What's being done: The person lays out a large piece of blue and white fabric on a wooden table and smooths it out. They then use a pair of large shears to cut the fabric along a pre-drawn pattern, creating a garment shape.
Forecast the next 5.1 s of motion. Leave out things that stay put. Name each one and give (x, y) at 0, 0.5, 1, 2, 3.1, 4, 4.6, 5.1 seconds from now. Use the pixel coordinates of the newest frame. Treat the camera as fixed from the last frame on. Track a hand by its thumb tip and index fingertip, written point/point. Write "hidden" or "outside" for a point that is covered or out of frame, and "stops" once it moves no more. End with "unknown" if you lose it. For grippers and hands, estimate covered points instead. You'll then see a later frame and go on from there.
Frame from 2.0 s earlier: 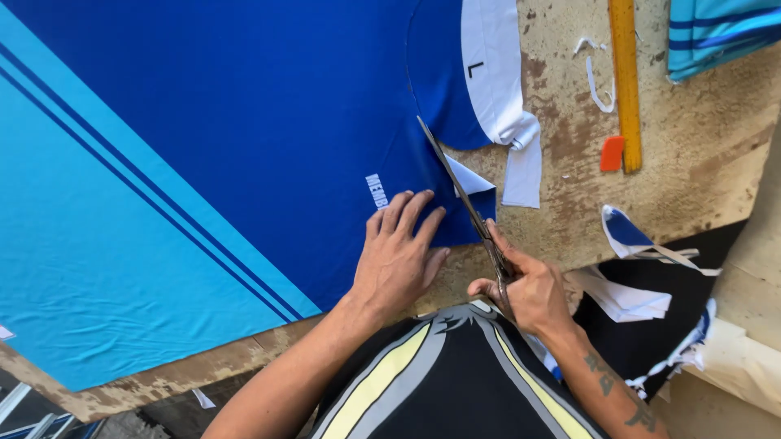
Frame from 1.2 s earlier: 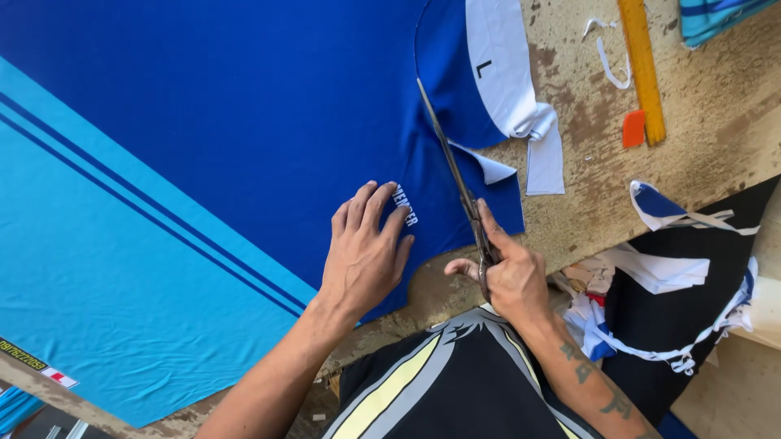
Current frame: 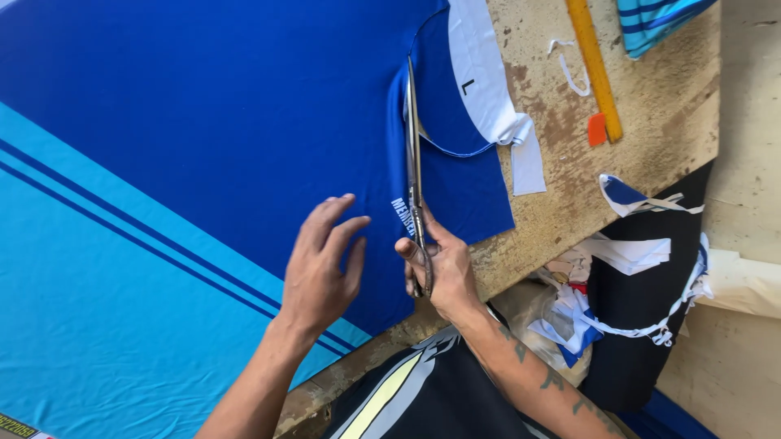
large metal shears: (415, 180) (565, 230) (616, 205) (650, 78) (562, 82) (535, 27) outside (493, 38)
blue and turquoise jersey fabric panel: (207, 177) (212, 220) (233, 258) (316, 322) (367, 277) (363, 292) (356, 297) (351, 304)
blue and white neckline offcut marked L: (466, 93) (466, 93) (466, 93) (443, 174) (450, 179) stops
left hand: (361, 236)/(368, 217) (330, 356)/(238, 329) (348, 366)/(249, 335) (524, 207)/(499, 188) (519, 181)/(474, 166) (502, 177)/(475, 169) stops
right hand: (396, 240)/(415, 204) (589, 273)/(585, 231) (631, 259)/(632, 206) (727, 117)/(664, 68) (642, 90)/(579, 65) (619, 10)/(540, 13) outside (605, 2)/(481, 15)

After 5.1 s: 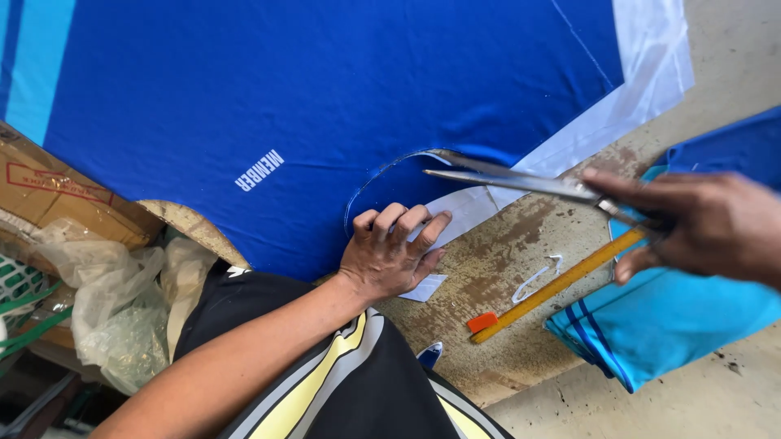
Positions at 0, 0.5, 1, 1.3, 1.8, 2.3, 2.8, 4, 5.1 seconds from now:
large metal shears: (571, 193) (475, 339) (397, 300) (429, 240) (447, 223) (485, 194) (532, 163) (383, 342) (389, 302)
blue and turquoise jersey fabric panel: (220, 85) outside outside outside outside outside outside outside outside
blue and white neckline offcut marked L: (415, 195) (452, 302) stops
left hand: (440, 248)/(445, 214) (434, 310)/(459, 301) (493, 110)/(536, 131) (517, 137)/(551, 111) (517, 133)/(550, 105) (507, 136)/(563, 83) (511, 133)/(565, 75) (553, 147)/(543, 104) (522, 107)/(503, 106)
right hand: (622, 281)/(592, 174) (457, 400)/(479, 347) (361, 340)/(398, 296) (372, 279)/(419, 260) (380, 255)/(440, 241) (418, 223)/(467, 212) (464, 186)/(507, 177) (319, 370)/(385, 361) (338, 333)/(382, 301)

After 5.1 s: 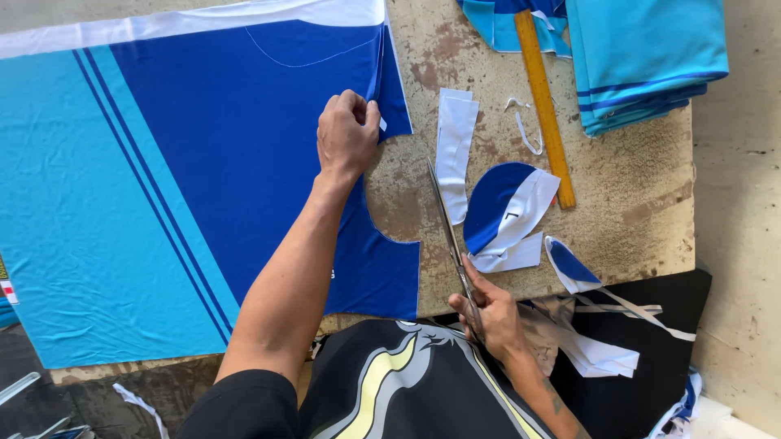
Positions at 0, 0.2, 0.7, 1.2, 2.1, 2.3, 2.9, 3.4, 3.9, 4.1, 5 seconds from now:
large metal shears: (456, 254) (440, 229) (421, 191) (417, 182) (410, 153) (406, 129) (401, 119) (476, 230) (569, 296) (577, 294) (582, 293)
blue and turquoise jersey fabric panel: (189, 195) (183, 184) (189, 190) (188, 190) (174, 177) (170, 181) (167, 181) (177, 189) (201, 201) (203, 196) (207, 197)
left hand: (369, 104)/(364, 115) (370, 108)/(361, 120) (370, 101)/(363, 115) (368, 102)/(362, 118) (367, 100)/(360, 116) (368, 105)/(364, 121) (364, 103)/(362, 119) (405, 137)/(397, 107) (400, 117)/(380, 106) (386, 105)/(378, 110) (387, 112)/(383, 118)
right hand: (446, 299)/(458, 260) (431, 271)/(450, 233) (403, 240)/(433, 202) (395, 227)/(431, 192) (390, 195)/(419, 160) (387, 174)/(418, 147) (374, 156)/(409, 129) (449, 272)/(481, 237) (543, 348)/(579, 308) (561, 350)/(589, 306) (573, 346)/(594, 297)

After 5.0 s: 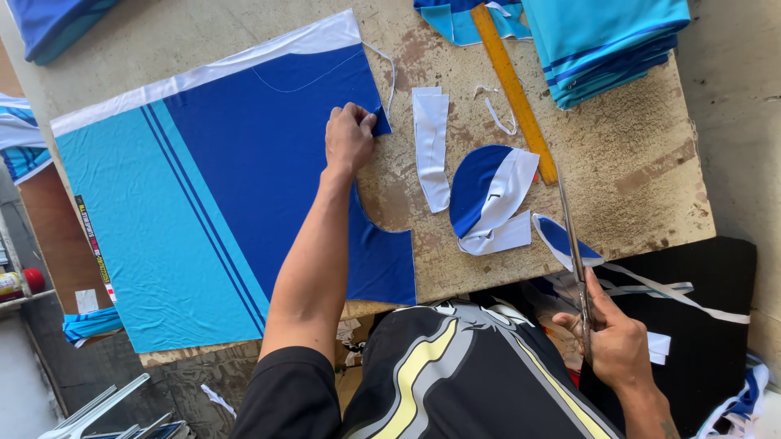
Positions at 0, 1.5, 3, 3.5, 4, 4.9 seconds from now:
large metal shears: (577, 266) (591, 217) (475, 168) (482, 171) (465, 171) (431, 188)
blue and turquoise jersey fabric panel: (226, 201) (218, 211) (280, 261) (272, 261) (269, 265) (233, 264)
left hand: (370, 115)/(368, 120) (355, 253)/(329, 222) (391, 225)/(363, 221) stops
right hand: (572, 321)/(591, 269) (583, 279)/(601, 230) (520, 179)/(494, 154) (539, 196)/(498, 159) (519, 196)/(480, 160) (476, 226)/(448, 183)

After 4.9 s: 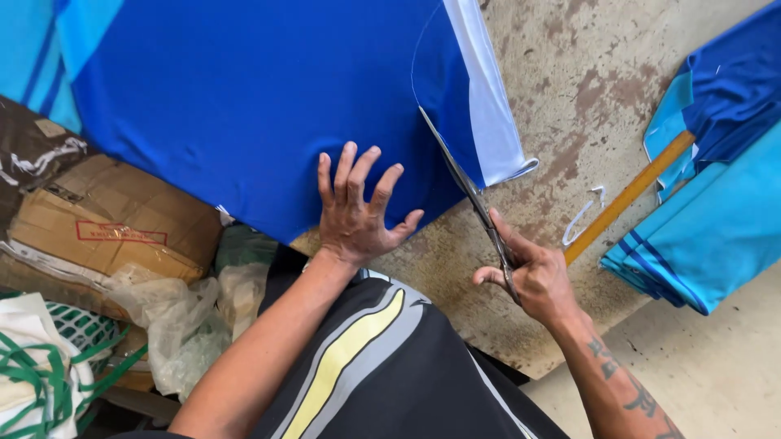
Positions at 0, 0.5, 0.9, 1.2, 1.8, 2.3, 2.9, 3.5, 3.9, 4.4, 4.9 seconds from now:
large metal shears: (475, 201) (452, 194) (422, 189) (410, 188) (385, 161) (364, 151) (361, 129) (363, 95) (390, 74) (454, 194) (495, 161)
blue and turquoise jersey fabric panel: (220, 85) (173, 29) outside outside outside outside outside outside outside outside outside
left hand: (418, 206)/(400, 164) (412, 204)/(397, 162) (382, 200)/(382, 141) (370, 64)/(385, 19) outside outside outside outside outside (402, 15)/outside outside
right hand: (475, 278)/(493, 218) (435, 268)/(464, 207) (389, 261)/(433, 207) (376, 252)/(420, 204) (327, 217)/(389, 184) (292, 186)/(361, 168) (277, 158)/(359, 152) (294, 116)/(366, 114) (331, 97)/(378, 96) (419, 245)/(463, 202) (485, 224)/(500, 168)

